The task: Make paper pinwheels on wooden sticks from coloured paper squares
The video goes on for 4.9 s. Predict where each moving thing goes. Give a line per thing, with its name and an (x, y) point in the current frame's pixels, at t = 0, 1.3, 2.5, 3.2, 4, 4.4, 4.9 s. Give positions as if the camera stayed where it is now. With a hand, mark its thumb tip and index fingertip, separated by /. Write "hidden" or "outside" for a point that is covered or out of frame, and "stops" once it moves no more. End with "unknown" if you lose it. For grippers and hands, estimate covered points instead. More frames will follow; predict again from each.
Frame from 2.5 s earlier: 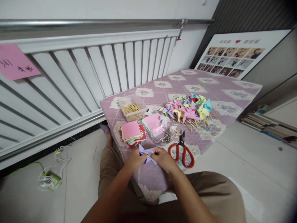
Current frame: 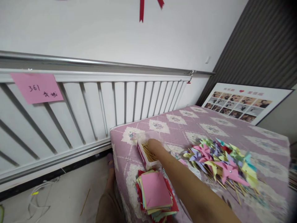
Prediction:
left hand: (137, 162)/(139, 162) outside outside outside outside outside outside
right hand: (146, 142)/(147, 140) outside outside unknown

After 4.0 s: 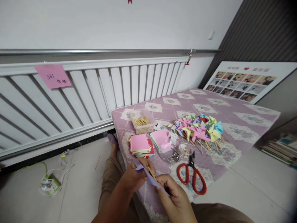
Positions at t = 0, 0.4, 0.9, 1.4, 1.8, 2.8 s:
purple paper pinwheel: (145, 172) (146, 172) (147, 174) (147, 176) (149, 178) (148, 178)

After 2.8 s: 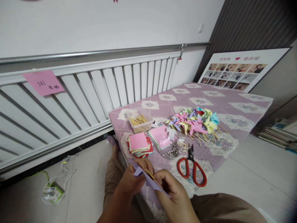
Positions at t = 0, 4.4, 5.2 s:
purple paper pinwheel: (146, 176) (224, 117) (214, 118)
wooden stick: (152, 177) (231, 126) (226, 125)
right hand: (155, 183)/(156, 187) (235, 128)/(230, 131) (233, 128)/(228, 127)

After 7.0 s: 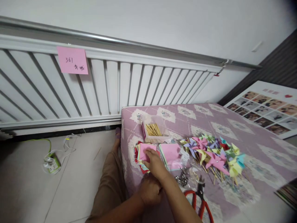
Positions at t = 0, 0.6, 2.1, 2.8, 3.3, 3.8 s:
pink paper square: (147, 151) (147, 151) (158, 186) (154, 187) (153, 188) (155, 191)
red-handled scissors: (199, 199) (199, 199) (199, 199) (199, 199) (199, 199) (191, 198)
left hand: (165, 191)/(170, 183) (142, 198)/(145, 199) (154, 180)/(158, 177) (156, 186)/(158, 183) (157, 188)/(158, 184) (156, 188)/(157, 185)
right hand: (144, 161)/(143, 151) (147, 156)/(142, 153) (168, 202)/(162, 197) (163, 203)/(159, 201) (162, 205)/(156, 199) (194, 205)/(200, 199)

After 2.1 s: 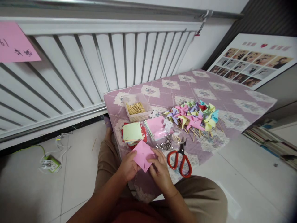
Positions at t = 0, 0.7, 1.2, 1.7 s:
left hand: (138, 151)/(143, 148) (141, 155)/(143, 152) stops
right hand: (153, 164)/(147, 161) (149, 166)/(145, 165) (147, 168)/(141, 165) (177, 160)/(182, 154)

